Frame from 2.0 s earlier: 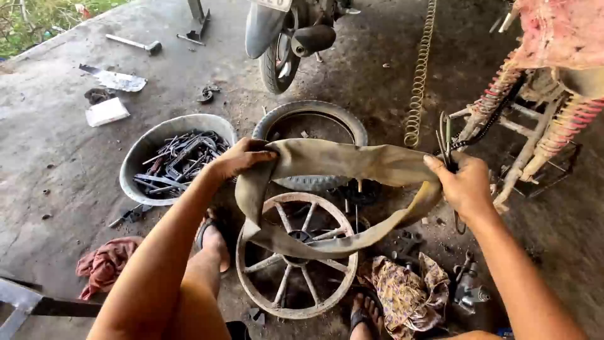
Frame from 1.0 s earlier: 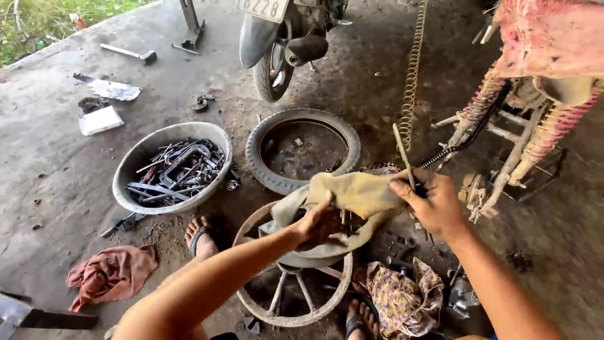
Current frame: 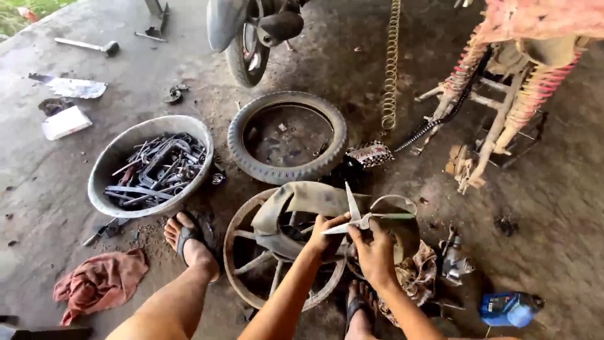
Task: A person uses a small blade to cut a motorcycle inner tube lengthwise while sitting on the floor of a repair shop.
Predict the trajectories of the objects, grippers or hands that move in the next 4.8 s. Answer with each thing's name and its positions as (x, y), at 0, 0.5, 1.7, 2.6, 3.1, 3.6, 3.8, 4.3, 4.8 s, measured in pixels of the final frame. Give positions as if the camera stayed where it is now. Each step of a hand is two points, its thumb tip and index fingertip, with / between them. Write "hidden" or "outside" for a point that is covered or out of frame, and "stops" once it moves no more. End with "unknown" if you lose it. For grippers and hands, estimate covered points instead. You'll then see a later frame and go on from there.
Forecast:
gray rubber inner tube: (326, 200) (314, 198) (303, 182) (316, 190) (317, 191) (315, 193) (315, 192) (318, 195) (318, 197)
large metal scissors: (363, 222) (330, 244) (330, 250) (334, 235) (335, 233) (337, 233) (337, 232) (341, 231) (347, 226)
left hand: (345, 219)/(351, 220) (323, 206)/(326, 216) (302, 187)/(305, 196) (326, 202)/(323, 211) (326, 203)/(325, 209) (324, 204)/(324, 211) (325, 204)/(325, 210) (329, 208)/(329, 209) (334, 210)/(334, 216)
right hand: (351, 229)/(358, 224) (324, 253)/(320, 238) (327, 261)/(319, 268) (332, 237)/(320, 249) (328, 237)/(323, 253) (332, 232)/(328, 251) (330, 235)/(328, 251) (334, 234)/(330, 251) (340, 228)/(331, 243)

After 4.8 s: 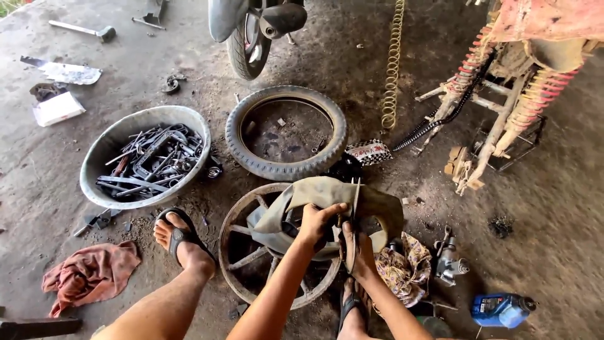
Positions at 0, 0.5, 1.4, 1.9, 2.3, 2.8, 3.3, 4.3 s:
gray rubber inner tube: (326, 194) (325, 196) (325, 195) (304, 191) (288, 166) (287, 140) (308, 208) (315, 203)
large metal scissors: (354, 223) (354, 220) (357, 219) (369, 215) (390, 240) (404, 243) (390, 288) (387, 273)
left hand: (341, 207)/(341, 213) (342, 208)/(343, 214) (342, 211)/(335, 213) (327, 212)/(317, 213) (305, 196)/(305, 163) (311, 187)/(315, 142) (331, 243)/(329, 218) (334, 245)/(333, 222)
right hand: (347, 225)/(337, 240) (348, 224)/(345, 246) (348, 219)/(344, 230) (368, 211)/(359, 229) (395, 239)/(372, 254) (415, 245)/(383, 254) (393, 294)/(380, 302) (382, 277)/(378, 285)

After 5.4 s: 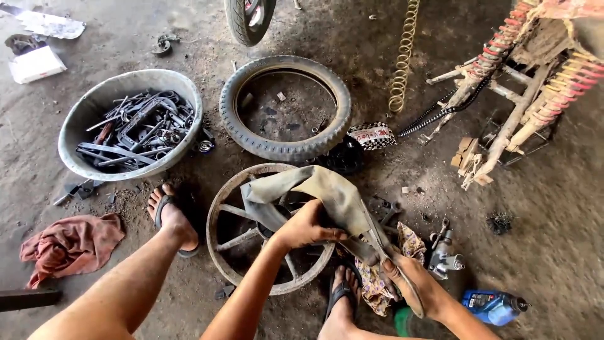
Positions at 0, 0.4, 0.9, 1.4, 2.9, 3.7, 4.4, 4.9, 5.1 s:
gray rubber inner tube: (323, 189) (324, 189) (325, 191) (325, 191) (327, 198) (326, 205) (318, 209) (317, 200) (317, 195)
large metal scissors: (391, 261) (392, 259) (391, 257) (391, 256) (393, 254) (391, 252) (382, 270) (386, 266) (387, 263)
left hand: (342, 239)/(340, 214) (342, 239)/(341, 209) (344, 243)/(341, 217) (347, 244)/(345, 215) (346, 255)/(346, 230) (352, 262)/(353, 239) (303, 194)/(322, 184) (316, 192)/(318, 190) (323, 200)/(321, 200)
right hand: (386, 262)/(371, 269) (386, 262)/(372, 274) (383, 259)/(371, 266) (389, 254)/(370, 270) (385, 255)/(380, 273) (384, 249)/(378, 273) (373, 277)/(368, 277) (377, 272)/(363, 249) (376, 268)/(364, 256)

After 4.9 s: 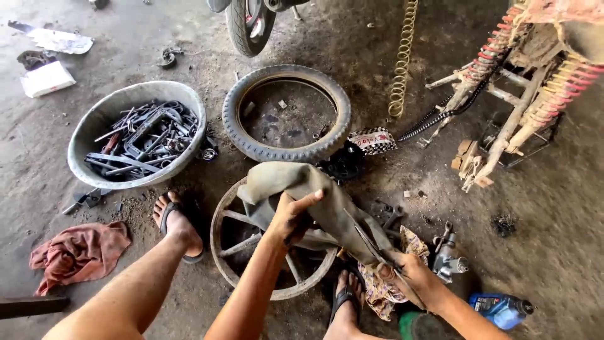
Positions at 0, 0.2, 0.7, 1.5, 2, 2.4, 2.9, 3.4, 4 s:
left hand: (317, 192)/(320, 190) (325, 200)/(323, 200) (327, 205)/(325, 198) (332, 209)/(331, 199) (336, 213)/(334, 203) (337, 214)/(337, 204) (345, 224)/(340, 211) (351, 228)/(349, 217) (352, 232)/(348, 224)
right hand: (378, 269)/(364, 248) (377, 266)/(366, 255) (379, 263)/(366, 262) (381, 265)/(374, 245) (380, 264)/(370, 250) (380, 266)/(370, 243) (381, 264)/(375, 234) (380, 262)/(376, 261) (379, 262)/(376, 253)

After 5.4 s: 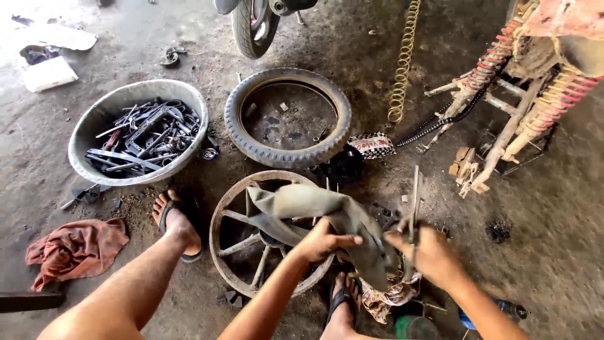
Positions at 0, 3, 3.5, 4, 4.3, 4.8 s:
gray rubber inner tube: (332, 210) hidden (309, 189) (309, 189) (316, 191) (322, 195)
large metal scissors: (413, 227) hidden (386, 237) (366, 264) (371, 261) (373, 257)

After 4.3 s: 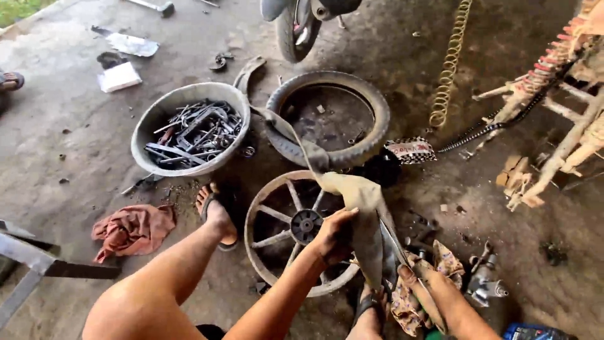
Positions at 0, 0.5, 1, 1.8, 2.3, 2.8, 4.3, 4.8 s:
gray rubber inner tube: (353, 191) (359, 196) (361, 195) (363, 198) (361, 196) (350, 178) (358, 181) (360, 183)
large metal scissors: (408, 267) (411, 264) (413, 261) (418, 263) (414, 266) (413, 266) (422, 257) (428, 256)
left hand: (355, 212)/(360, 215) (368, 225)/(376, 220) (381, 234)/(389, 233) (382, 238)/(390, 238) (360, 210)/(387, 221) (367, 202)/(372, 196) (380, 210)/(386, 201) (388, 217)/(387, 201)
right hand: (404, 272)/(408, 287) (403, 259)/(410, 291) (403, 256)/(413, 285) (407, 258)/(418, 288) (402, 268)/(413, 286) (405, 268)/(414, 285) (414, 260)/(416, 275) (417, 258)/(429, 278)

